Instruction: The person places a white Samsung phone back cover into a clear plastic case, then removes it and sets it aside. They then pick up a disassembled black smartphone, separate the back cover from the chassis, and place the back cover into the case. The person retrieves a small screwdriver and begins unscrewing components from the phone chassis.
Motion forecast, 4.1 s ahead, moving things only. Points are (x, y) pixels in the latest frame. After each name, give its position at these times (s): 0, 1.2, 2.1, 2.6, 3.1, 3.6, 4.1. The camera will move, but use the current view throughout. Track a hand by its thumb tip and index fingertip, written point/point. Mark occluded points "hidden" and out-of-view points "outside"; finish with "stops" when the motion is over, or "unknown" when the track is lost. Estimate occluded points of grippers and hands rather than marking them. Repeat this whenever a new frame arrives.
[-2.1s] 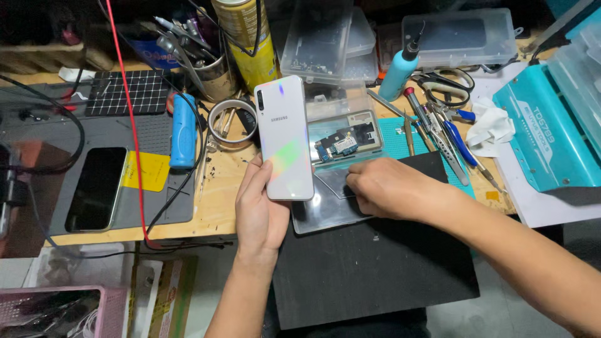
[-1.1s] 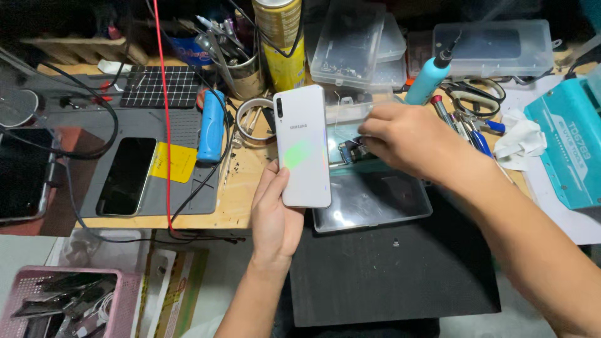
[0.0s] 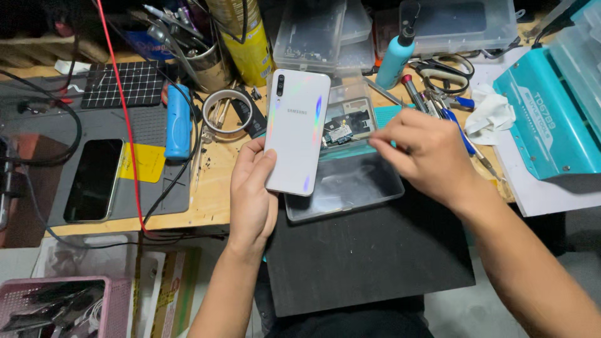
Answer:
white Samsung phone: (297, 131) (340, 174) (344, 194) stops
phone motherboard: (338, 131) (338, 131) (338, 131) (331, 139) (333, 139) (348, 137) (353, 190)
thin white antenna cable: (310, 99) (310, 99) (310, 99) (310, 99) (345, 151) (322, 141) hidden
tiny phone component: (370, 141) (400, 169) hidden hidden hidden hidden hidden
left hand: (269, 151)/(273, 138) (313, 170)/(317, 162) (321, 159)/(315, 110) (319, 158)/(310, 113) (326, 147)/(325, 130) (320, 157)/(328, 137) (296, 132)/(297, 113)
right hand: (374, 139)/(374, 134) (407, 167)/(413, 161) (363, 145)/(358, 136) (353, 143)/(341, 115) (347, 136)/(350, 129) (358, 157)/(356, 131) (369, 204)/(358, 172)

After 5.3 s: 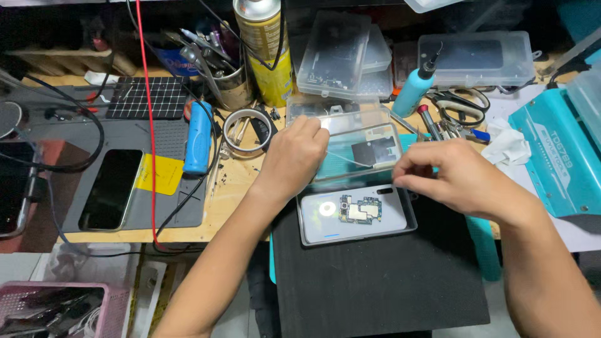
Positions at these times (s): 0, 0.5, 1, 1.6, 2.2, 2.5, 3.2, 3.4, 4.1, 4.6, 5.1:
clear plastic case for white phone parts: (352, 185) (352, 185) (352, 185) (352, 185) (352, 185) (352, 185) (352, 182) (354, 185) (366, 206) (369, 208) (403, 176)
phone midframe with black shield: (355, 153) (363, 211) (359, 214) (359, 214) (359, 214) (359, 214) (359, 214) (359, 214) hidden hidden hidden
thin white antenna cable: (347, 161) (337, 170) (326, 182) (344, 182) (341, 183) (345, 185) (355, 183) (355, 183) hidden hidden hidden
left hand: (321, 145)/(317, 146) (331, 199)/(326, 199) (334, 187)/(337, 177) (321, 189)/(320, 183) (311, 192)/(310, 181) (322, 207)/(318, 200) (307, 149)/(283, 112) (291, 138)/(270, 105) (358, 250)/(335, 233) (349, 248)/(334, 224) (379, 222)/(358, 186)
right hand: (399, 184)/(401, 176) (400, 177)/(402, 170) (382, 175)/(373, 152) (389, 182)/(390, 174) (392, 181)/(387, 176) (396, 184)/(390, 176) (398, 128)/(402, 108) (431, 110)/(416, 102) (397, 225)/(398, 211) (393, 224)/(395, 211) (432, 206)/(412, 220)

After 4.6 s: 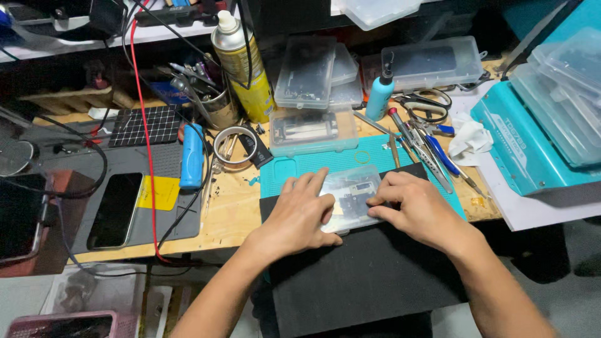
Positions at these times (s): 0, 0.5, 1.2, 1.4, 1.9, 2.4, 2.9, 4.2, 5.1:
clear plastic case for white phone parts: (346, 200) (366, 167) (466, 66) (452, 57) (438, 60) (410, 49) (403, 43) stops
black-handled scissors: (421, 103) (421, 103) (421, 103) (421, 103) (421, 103) (421, 103) (423, 103) (443, 121) (443, 121)
clear plastic case with dark phone: (431, 64) (431, 64) (431, 64) (431, 64) (422, 63) (414, 62) (406, 61) stops
left hand: (335, 241)/(318, 220) (355, 212)/(333, 181) (387, 98)/(363, 52) (394, 106)/(378, 67) (383, 104)/(377, 77) (385, 113)/(373, 79) (372, 121)/(362, 95) (390, 144)/(385, 138) (399, 150)/(394, 145)
right hand: (372, 214)/(373, 203) (404, 194)/(390, 210) (485, 65)/(462, 85) (464, 53)/(443, 70) (449, 53)/(438, 66) (425, 43)/(405, 64) (426, 112)/(429, 99) (406, 70)/(403, 73) (461, 94)/(462, 97)

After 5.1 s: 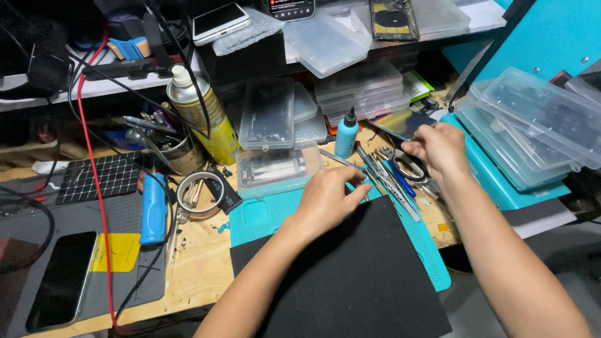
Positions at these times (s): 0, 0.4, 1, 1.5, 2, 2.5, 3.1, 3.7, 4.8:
black smartphone chassis: (402, 129) (412, 144) (354, 163) (306, 205) (312, 217) (301, 219) (283, 208) (284, 209) (279, 206)
glossy phone back cover with black interior: (402, 126) (412, 142) (352, 163) (304, 207) (315, 218) (319, 214) (323, 206) (327, 204) (323, 195)
left hand: (367, 187)/(362, 182) (381, 186)/(374, 180) (345, 184)/(350, 170) (320, 228)/(298, 189) (330, 244)/(300, 180) (307, 233)/(290, 184) (255, 207)/(286, 196) (286, 244)/(289, 196) (260, 214)/(279, 191)
right hand: (417, 127)/(419, 130) (434, 162)/(434, 157) (358, 221)/(383, 171) (326, 260)/(313, 200) (330, 219)/(320, 187) (340, 203)/(333, 177) (355, 188)/(355, 166) (361, 184)/(362, 161) (355, 194)/(354, 158)

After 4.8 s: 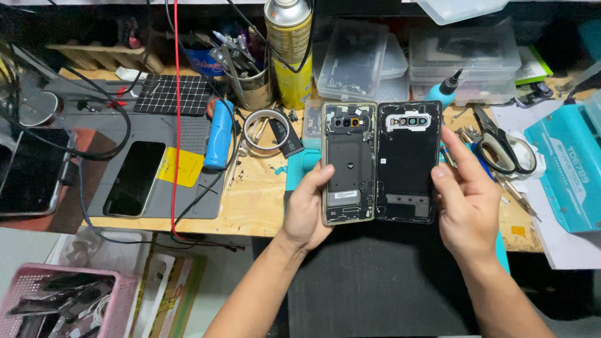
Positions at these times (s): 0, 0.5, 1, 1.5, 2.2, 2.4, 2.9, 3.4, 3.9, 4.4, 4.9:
black smartphone chassis: (349, 163) (349, 166) (336, 174) (338, 156) (259, 172) (271, 172) (361, 177) (395, 175) (386, 182) (383, 203) (380, 202)
glossy phone back cover with black interior: (408, 162) (401, 163) (420, 166) (433, 174) (310, 166) stops
left hand: (329, 167)/(353, 149) (323, 161)/(356, 152) (349, 173)/(328, 128) (355, 183)/(308, 128) (277, 168)/(266, 150) (297, 169)/(278, 149) (358, 173)/(336, 129) (353, 193)/(367, 171) (372, 184)/(379, 174) (375, 196)/(381, 185) (367, 187)/(375, 180)
right hand: (435, 171)/(444, 131) (425, 179)/(427, 141) (448, 175)/(436, 154) (464, 180)/(450, 160) (320, 178)/(324, 152) (320, 177)/(331, 149) (383, 196)/(378, 178) (426, 186)/(413, 172) (441, 180)/(434, 167) (412, 198)/(405, 189) (415, 195)/(404, 181)

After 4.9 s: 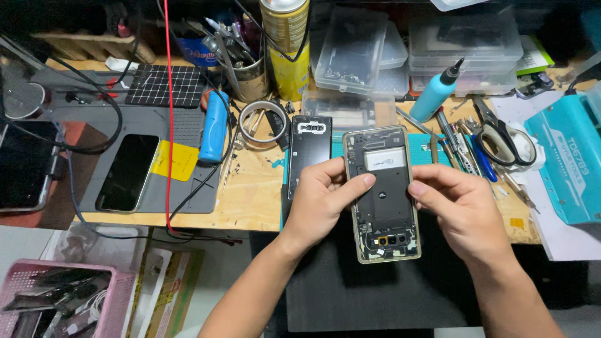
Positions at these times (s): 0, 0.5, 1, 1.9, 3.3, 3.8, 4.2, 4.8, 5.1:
black smartphone chassis: (382, 194) (368, 177) (358, 170) (397, 200) (393, 202) stops
light blue bottle with black nozzle: (433, 96) (433, 96) (433, 96) (433, 96) (433, 96) (433, 96) (433, 96) (434, 98) (455, 87)
empty clear plastic case: (393, 49) (393, 49) (393, 49) (393, 49) (390, 50) (413, 121) (415, 135) (346, 110) (345, 123)
clear plastic case with screws: (351, 50) (351, 50) (351, 50) (351, 50) (376, 29) (364, 34) (377, 47) stops
left hand: (368, 179)/(376, 171) (350, 165)/(358, 155) (347, 188)/(336, 153) (374, 234)/(363, 171) (339, 68)/(346, 32) (340, 71)/(347, 44) (354, 97)/(348, 78) (339, 166)/(288, 87) (336, 160)/(304, 93)
right hand: (416, 187)/(405, 173) (423, 176)/(396, 173) (432, 178)/(410, 164) (431, 187)/(437, 183) (377, 41)/(368, 62) (447, 103)/(435, 116) (459, 131)/(437, 131) (426, 97)/(466, 74) (451, 83)/(472, 77)

